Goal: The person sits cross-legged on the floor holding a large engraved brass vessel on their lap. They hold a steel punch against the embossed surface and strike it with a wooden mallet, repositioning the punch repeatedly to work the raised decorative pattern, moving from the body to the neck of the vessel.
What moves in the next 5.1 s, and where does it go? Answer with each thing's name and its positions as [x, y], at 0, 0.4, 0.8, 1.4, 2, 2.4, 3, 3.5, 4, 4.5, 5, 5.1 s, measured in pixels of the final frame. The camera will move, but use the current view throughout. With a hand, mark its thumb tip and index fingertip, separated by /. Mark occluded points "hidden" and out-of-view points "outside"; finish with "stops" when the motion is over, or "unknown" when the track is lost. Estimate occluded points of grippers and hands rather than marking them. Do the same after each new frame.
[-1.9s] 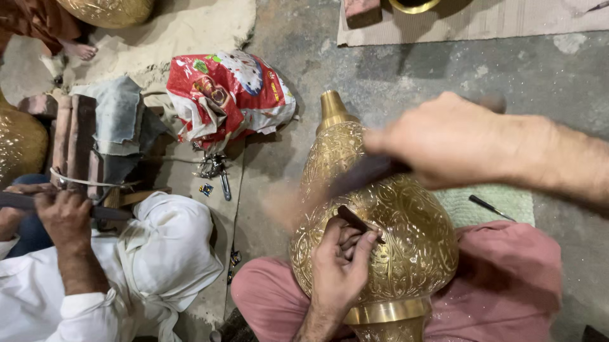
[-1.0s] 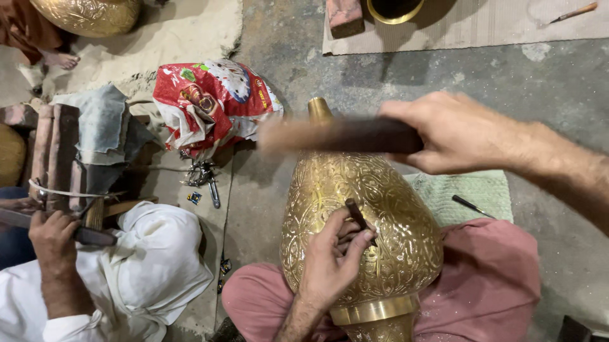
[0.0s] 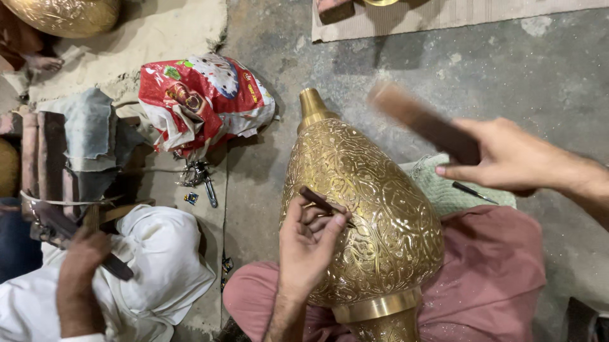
wooden mallet stick: [442, 135] [443, 142] [363, 131] [406, 125] [489, 127] [468, 251] [524, 294] [474, 292] [470, 264] [467, 236] [502, 210] [504, 208]
dark steel punch: [325, 205] [331, 217] [329, 220] [340, 213] [357, 195] [415, 222] [416, 255] [409, 262] [401, 244] [400, 210] [235, 227] [235, 250]
left hand: [340, 218]/[326, 204] [346, 224]/[331, 217] [346, 230]/[333, 223] [350, 225]/[341, 220] [362, 215]/[364, 198] [391, 236]/[417, 227] [384, 250]/[421, 254] [379, 251]/[415, 261] [376, 246]/[411, 249] [378, 220]/[408, 213] [248, 237]/[239, 223] [247, 257]/[240, 248]
right hand: [455, 174]/[451, 141] [449, 144]/[438, 144] [382, 128]/[368, 128] [402, 131]/[382, 124] [435, 186]/[437, 169] [459, 270]/[474, 253] [470, 268]/[487, 261] [466, 281]/[478, 263] [463, 265]/[473, 245] [453, 250]/[462, 233] [476, 231]/[473, 226] [481, 229]/[474, 225]

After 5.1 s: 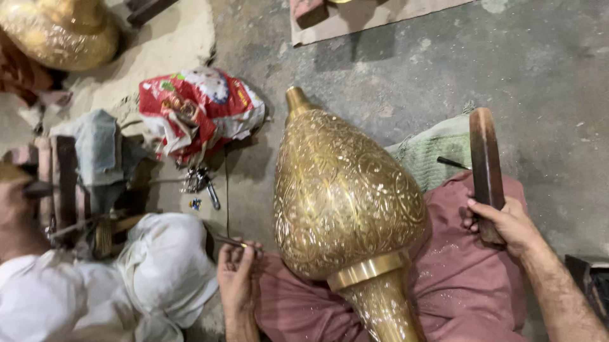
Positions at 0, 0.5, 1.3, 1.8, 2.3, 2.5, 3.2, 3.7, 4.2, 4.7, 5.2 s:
wooden mallet stick: [487, 176] [487, 181] [481, 194] [479, 194] [482, 191] [504, 198] [525, 230] [499, 217] [469, 230] [378, 246] [383, 240]
dark steel punch: [236, 243] [246, 276] [283, 256] [293, 253] [298, 260] [316, 274] [356, 280] [369, 291] [370, 305] [372, 304] [376, 305]
left hand: [248, 249]/[241, 241] [258, 278]/[251, 273] [295, 268]/[287, 251] [306, 269]/[298, 250] [312, 275]/[303, 257] [328, 289]/[321, 270] [367, 298]/[361, 276] [379, 306]/[372, 282] [385, 319]/[373, 299] [388, 319]/[376, 298] [386, 316]/[379, 298]
right hand: [468, 199]/[463, 197] [463, 209]/[466, 209] [462, 220]/[466, 214] [462, 222]/[465, 212] [464, 223]/[466, 214] [474, 235]/[479, 228] [500, 263]/[505, 253] [495, 259]/[495, 233] [475, 260]/[471, 223] [386, 255]/[389, 237] [379, 252]/[386, 230]

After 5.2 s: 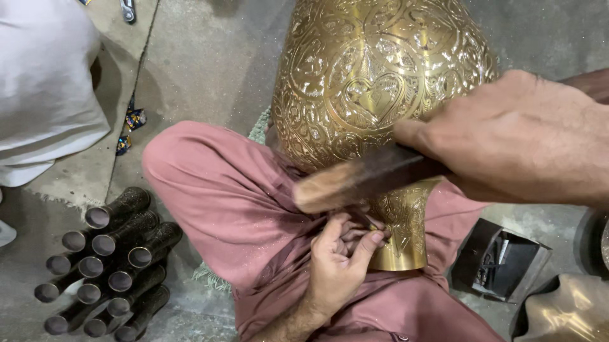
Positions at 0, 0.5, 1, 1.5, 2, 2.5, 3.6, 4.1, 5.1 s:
wooden mallet stick: [442, 147] [429, 146] [454, 145] [440, 140] [422, 149] [465, 150] [507, 196] [512, 182] [528, 195]
dark steel punch: [365, 221] [364, 219] [376, 227] [366, 218] [367, 222] [371, 228] [329, 203] [361, 208] [270, 188]
left hand: [377, 235]/[370, 215] [377, 235]/[370, 216] [379, 235]/[373, 220] [379, 235]/[371, 213] [380, 240]/[374, 224] [378, 240]/[368, 220] [343, 227]/[334, 199] [373, 229]/[368, 199] [283, 203]/[275, 184]
right hand: [435, 159]/[447, 138] [431, 154]/[405, 121] [438, 153]/[429, 137] [431, 156]/[424, 138] [425, 155]/[406, 137] [451, 155]/[429, 136] [454, 205]/[464, 198] [456, 207]/[466, 201] [489, 198]/[495, 199]

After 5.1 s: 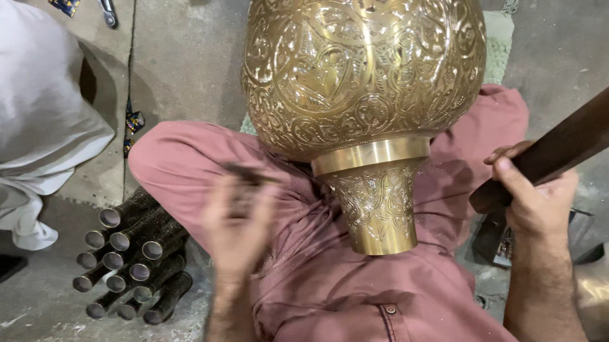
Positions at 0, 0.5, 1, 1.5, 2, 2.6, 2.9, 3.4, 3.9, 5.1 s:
wooden mallet stick: [547, 157] [519, 142] [522, 145] [515, 143] [508, 145] [507, 147] [519, 134] [461, 145] [503, 90] [466, 119]
dark steel punch: [253, 176] [146, 190] [229, 178] [307, 185] [320, 191] [336, 191] [362, 188] [365, 190] [350, 190] [363, 185]
left hand: [269, 189]/[258, 172] [170, 186]/[147, 184] [251, 184]/[237, 175] [322, 206]/[314, 181] [333, 213]/[327, 183] [347, 215]/[342, 184] [368, 210]/[367, 177] [372, 215]/[366, 178] [357, 213]/[354, 181] [373, 209]/[366, 177]
right hand: [500, 165]/[509, 164] [492, 141]/[486, 145] [492, 141]/[485, 143] [480, 143]/[481, 151] [474, 149]/[473, 154] [473, 159]/[472, 159] [470, 168]/[478, 159] [473, 159]/[467, 123] [470, 154]/[481, 115] [466, 160]/[470, 117]

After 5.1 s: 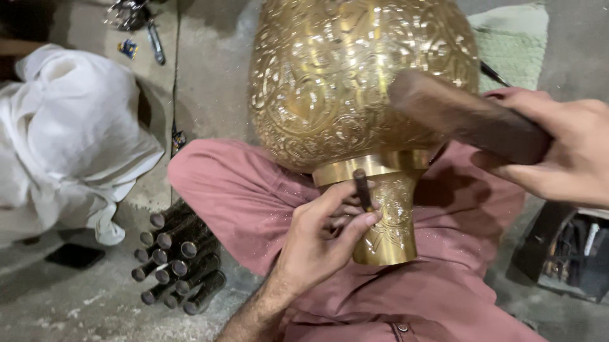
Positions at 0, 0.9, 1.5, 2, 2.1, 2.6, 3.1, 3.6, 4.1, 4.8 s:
wooden mallet stick: [485, 123] [494, 123] [476, 147] [460, 147] [454, 117] [459, 147] [470, 132] [440, 115] [447, 134] [474, 150]
dark steel punch: [364, 195] [376, 200] [393, 200] [385, 203] [383, 200] [377, 204] [383, 202] [367, 206] [352, 220] [381, 212]
left hand: [374, 218]/[367, 186] [383, 224]/[378, 191] [391, 229]/[390, 193] [387, 226]/[381, 188] [387, 227]/[378, 189] [385, 227]/[371, 192] [385, 228]/[377, 192] [378, 229]/[366, 196] [370, 233]/[352, 220] [385, 230]/[377, 192]
right hand: [487, 168]/[490, 121] [486, 165]/[491, 121] [491, 179]/[483, 138] [497, 167]/[475, 128] [479, 167]/[458, 131] [495, 160]/[479, 136] [496, 157]/[480, 133] [482, 151]/[469, 126] [443, 150]/[422, 127] [490, 168]/[470, 136]

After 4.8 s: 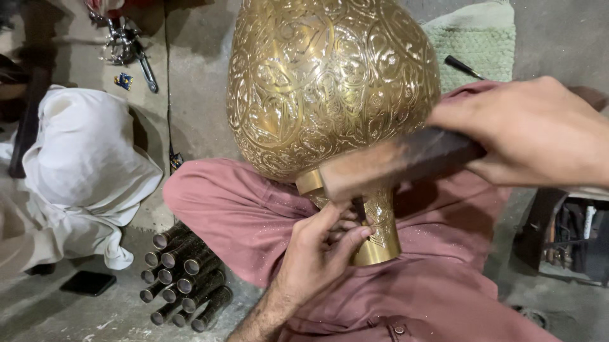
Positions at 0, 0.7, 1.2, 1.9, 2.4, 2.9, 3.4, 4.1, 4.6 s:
wooden mallet stick: [447, 147] [501, 182] [527, 244] [500, 244] [572, 284] [514, 237] [504, 172] [457, 143] [412, 159]
dark steel punch: [362, 215] [403, 209] [426, 237] [438, 247] [437, 255] [428, 234] [387, 205] [338, 260] hidden
left hand: [367, 232]/[357, 196] [387, 239]/[401, 203] [397, 253]/[433, 228] [404, 257]/[456, 241] [401, 257]/[454, 248] [388, 240]/[434, 223] [382, 231]/[387, 194] [360, 258]/[334, 250] [364, 260]/[352, 239]
right hand: [464, 163]/[442, 134] [510, 217]/[497, 176] [510, 255]/[523, 239] [469, 262]/[479, 247] [496, 262]/[518, 252] [509, 246]/[524, 224] [496, 197]/[490, 163] [441, 173]/[430, 138] [384, 215]/[376, 177]

